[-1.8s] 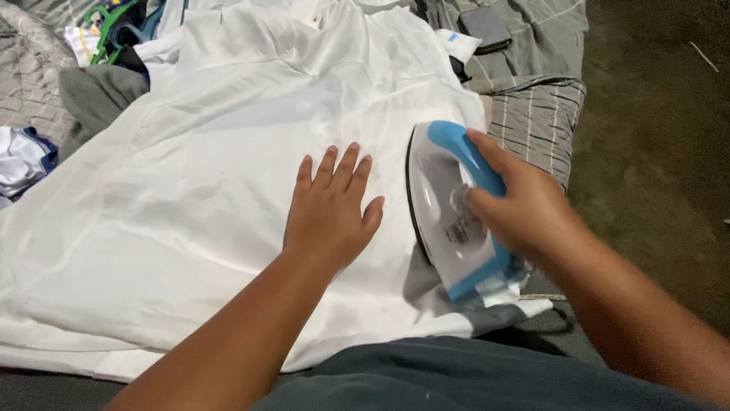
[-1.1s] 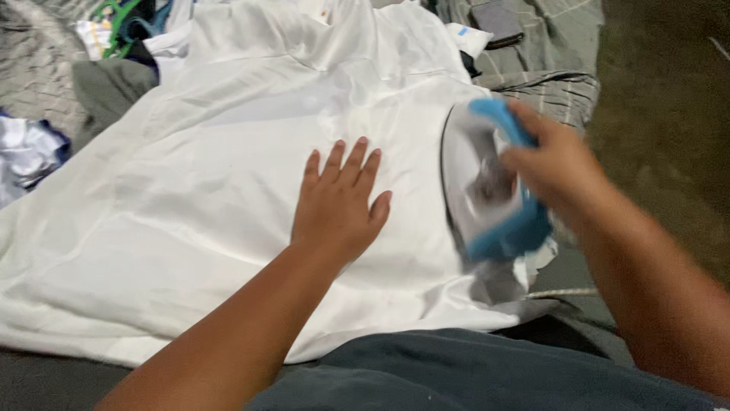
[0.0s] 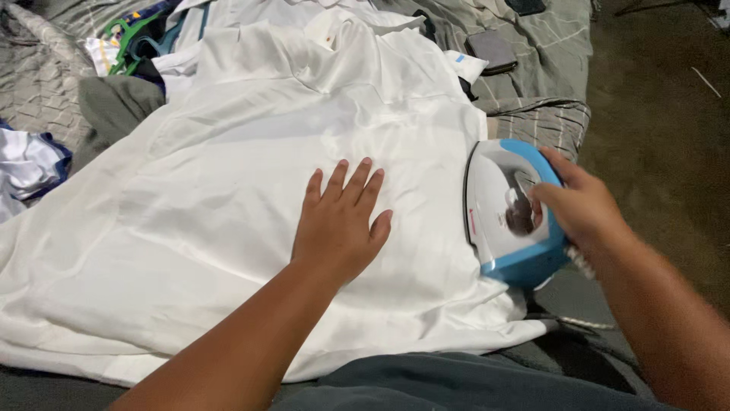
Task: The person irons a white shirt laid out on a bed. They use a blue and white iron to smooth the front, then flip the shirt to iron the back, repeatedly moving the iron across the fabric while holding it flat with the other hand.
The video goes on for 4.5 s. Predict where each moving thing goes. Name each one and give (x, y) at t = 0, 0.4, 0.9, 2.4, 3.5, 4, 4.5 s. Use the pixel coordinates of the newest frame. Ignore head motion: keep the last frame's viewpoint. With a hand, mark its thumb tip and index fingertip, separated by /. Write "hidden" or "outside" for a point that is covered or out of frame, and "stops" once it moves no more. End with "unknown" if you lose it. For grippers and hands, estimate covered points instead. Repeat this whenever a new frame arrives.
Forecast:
blue and white iron: (513, 211) (518, 198) (450, 244) (417, 196) (461, 245) (491, 212) (487, 171)
left hand: (385, 214)/(377, 172) (386, 212)/(376, 170) (371, 216)/(368, 168) stops
right hand: (538, 197)/(545, 154) (538, 180)/(543, 137) (459, 238)/(456, 168) (412, 173)/(414, 107) (472, 235)/(482, 164) (507, 195)/(508, 132) (496, 142)/(501, 98)

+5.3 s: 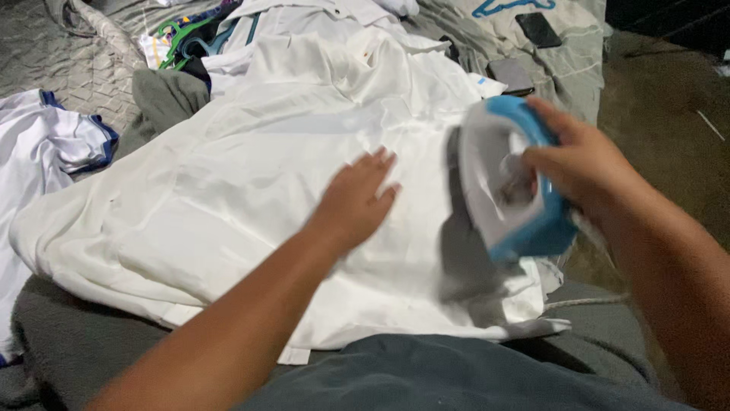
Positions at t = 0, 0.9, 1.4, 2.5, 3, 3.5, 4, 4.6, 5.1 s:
blue and white iron: (513, 180) (394, 241) (365, 183) (343, 201) (343, 241) (343, 231) (413, 187) (391, 210) (508, 202)
left hand: (397, 188)/(394, 155) (300, 152)/(315, 134) (293, 150)/(308, 130) (284, 147)/(291, 125) (289, 148)/(294, 127) (276, 151)/(284, 129) (351, 184)/(337, 154) (340, 187)/(332, 146) (342, 182)/(336, 151)
right hand: (527, 166)/(537, 107) (399, 240)/(395, 174) (370, 170)/(356, 110) (326, 185)/(312, 119) (340, 236)/(326, 168) (344, 231)/(332, 162) (420, 169)/(414, 109) (386, 201)/(372, 131) (513, 185)/(520, 127)

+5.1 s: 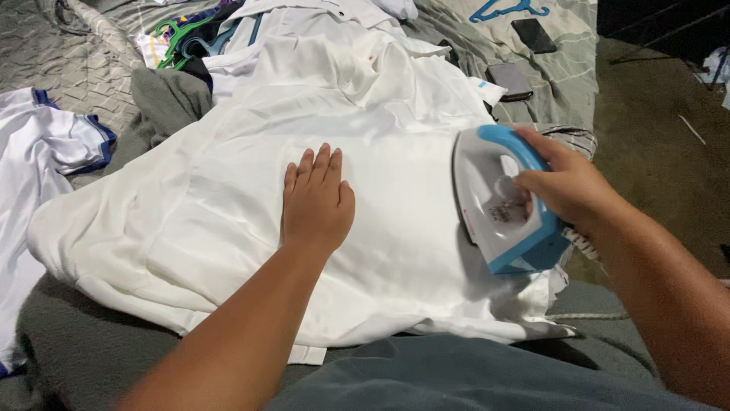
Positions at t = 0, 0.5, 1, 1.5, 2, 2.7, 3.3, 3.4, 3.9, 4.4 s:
blue and white iron: (506, 200) (434, 206) (433, 210) (513, 197) (421, 204) (398, 211) (434, 176) (435, 178) (414, 185) (356, 221)
plain white shirt: (314, 190) (314, 190) (314, 190) (314, 190) (314, 190) (314, 190) (314, 190) (314, 190) (313, 197) (320, 205)
left hand: (342, 184)/(335, 153) (341, 186)/(334, 154) (341, 185)/(334, 152) (338, 186)/(331, 153) (339, 187)/(332, 155) (335, 186)/(332, 153) (343, 191)/(335, 158) (339, 191)/(334, 160) (229, 116)/(218, 95) (212, 140)/(196, 144)
right hand: (512, 183)/(516, 127) (443, 199)/(434, 134) (437, 203)/(434, 135) (517, 179)/(520, 125) (426, 197)/(423, 135) (403, 203)/(395, 135) (438, 155)/(436, 102) (440, 161)/(439, 101) (415, 166)/(406, 105) (351, 210)/(336, 142)

